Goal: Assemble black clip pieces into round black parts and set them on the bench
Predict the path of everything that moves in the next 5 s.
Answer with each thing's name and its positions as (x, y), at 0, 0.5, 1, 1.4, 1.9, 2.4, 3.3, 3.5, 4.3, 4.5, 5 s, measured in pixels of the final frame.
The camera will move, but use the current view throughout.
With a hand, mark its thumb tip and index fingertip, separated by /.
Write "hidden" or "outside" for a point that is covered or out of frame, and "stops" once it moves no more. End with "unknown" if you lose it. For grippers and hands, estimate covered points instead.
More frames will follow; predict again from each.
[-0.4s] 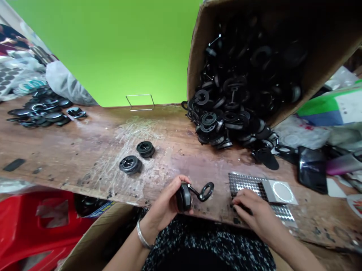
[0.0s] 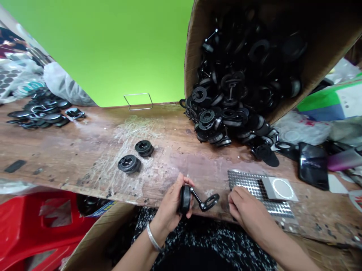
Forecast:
black round folding holder with ring arm: (195, 199) (196, 208) (198, 209) (207, 212) (205, 207) (200, 199) (202, 202) (213, 215) (181, 230) (180, 226) (177, 256)
left hand: (182, 174)/(193, 186) (195, 179)/(204, 193) (195, 182)/(205, 196) (199, 180)/(208, 199) (194, 177)/(204, 193) (186, 177)/(196, 189) (184, 176)/(198, 185) (219, 234)/(223, 219) (170, 196)/(179, 216) (166, 196)/(176, 218) (162, 214)/(176, 231)
right hand: (233, 201)/(233, 207) (211, 197)/(210, 200) (210, 211)/(200, 202) (242, 194)/(239, 193) (236, 194)/(234, 196) (219, 204)/(218, 208) (212, 208)/(217, 183) (216, 217)/(215, 198) (235, 200)/(233, 201) (236, 197)/(236, 203) (195, 265)/outside

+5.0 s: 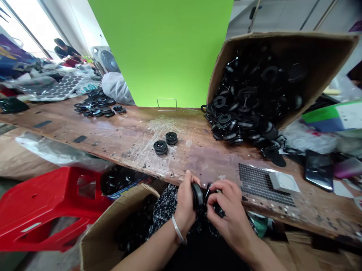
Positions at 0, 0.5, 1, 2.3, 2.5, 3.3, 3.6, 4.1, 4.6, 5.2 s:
black round folding holder with ring arm: (201, 196) (193, 195) (203, 182) (204, 171) (200, 169) (166, 169) (166, 168) hidden hidden (181, 146)
left hand: (191, 171)/(199, 186) (184, 173)/(188, 187) (195, 161)/(199, 175) (199, 153)/(201, 165) unknown
right hand: (214, 203)/(211, 207) (206, 222)/(194, 207) (246, 184)/(244, 186) (218, 170)/(211, 164) (213, 172)/(205, 163) (165, 156)/(168, 157) (162, 160)/(164, 150) (170, 148)/(167, 149) (169, 148)/(168, 145) (257, 147)/(257, 148)

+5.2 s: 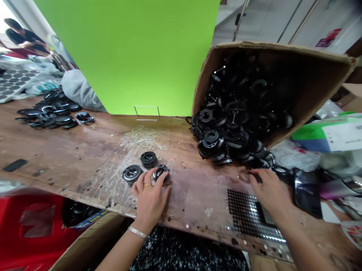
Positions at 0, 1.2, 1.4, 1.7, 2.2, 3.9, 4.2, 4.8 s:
black round folding holder with ring arm: hidden (251, 169) (251, 170) (245, 175) (194, 201) hidden (186, 207) (186, 207)
left hand: (164, 183)/(165, 173) (172, 196)/(175, 192) (173, 196)/(176, 193) (173, 195)/(175, 191) (188, 192)/(193, 201) unknown
right hand: (249, 176)/(248, 175) (266, 163)/(271, 155) (250, 171)/(256, 165) (246, 176)/(248, 173) (224, 215)/(222, 208) (199, 240)/(189, 222) (236, 209)/(234, 211) (231, 208)/(230, 210)

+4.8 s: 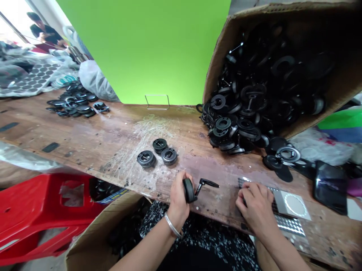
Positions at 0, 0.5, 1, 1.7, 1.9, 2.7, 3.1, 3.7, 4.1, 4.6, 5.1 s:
black round folding holder with ring arm: (195, 189) (195, 197) (192, 194) (203, 201) (205, 201) (201, 206) (200, 207) (202, 207) (210, 204) (208, 202) (200, 195)
left hand: (187, 171)/(190, 182) (189, 177)/(193, 188) (185, 175)/(188, 188) (193, 175)/(202, 191) (195, 176)/(205, 190) (198, 179)/(207, 196) (198, 178)/(207, 196) (202, 181)/(210, 195) (202, 177)/(210, 194) (199, 176)/(206, 192) (189, 174)/(198, 185)
right hand: (240, 194)/(239, 196) (209, 191)/(206, 193) (211, 200)/(201, 189) (244, 189)/(243, 192) (241, 189)/(240, 193) (210, 195)/(210, 201) (210, 195)/(211, 201) (216, 209)/(206, 199) (244, 194)/(243, 196) (243, 192)/(241, 194) (234, 194)/(234, 197)

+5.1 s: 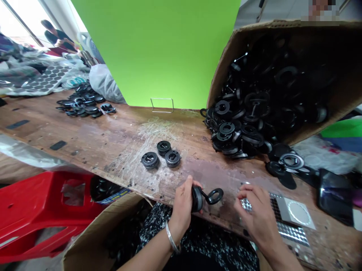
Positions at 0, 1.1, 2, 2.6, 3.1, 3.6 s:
black round folding holder with ring arm: (203, 198) (201, 195) (159, 201) (161, 199) hidden hidden
left hand: (193, 177)/(201, 189) (196, 178)/(199, 187) (165, 199)/(163, 183) (165, 196)/(163, 181) (163, 196)/(159, 182) unknown
right hand: (237, 198)/(237, 201) (215, 208)/(207, 196) (148, 181)/(155, 184) (154, 177)/(158, 183) (137, 180)/(138, 174) (135, 180)/(139, 170)

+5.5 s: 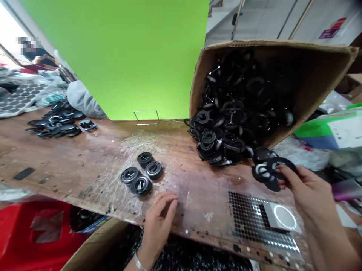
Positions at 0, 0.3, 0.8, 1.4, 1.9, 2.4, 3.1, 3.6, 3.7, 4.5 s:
black round folding holder with silver-faced ring: (273, 169) (203, 221) (190, 219) (191, 230) (183, 233) (195, 232) (187, 222) (181, 222) (181, 222) (190, 230)
left hand: (176, 203)/(179, 201) (187, 197)/(205, 206) (177, 197)/(187, 207) (184, 198)/(195, 213) (187, 201)/(195, 218) (191, 204)/(194, 216) (181, 195)/(187, 205) (178, 197)/(183, 209) (178, 198)/(182, 210) (188, 222)/(196, 212)
right hand: (273, 168)/(273, 167) (221, 204)/(214, 204) (237, 211)/(235, 217) (224, 213)/(225, 218) (200, 218)/(197, 222) (229, 213)/(225, 210) (236, 204)/(237, 207) (201, 216)/(199, 221) (199, 215)/(198, 220) (202, 233)/(203, 214)

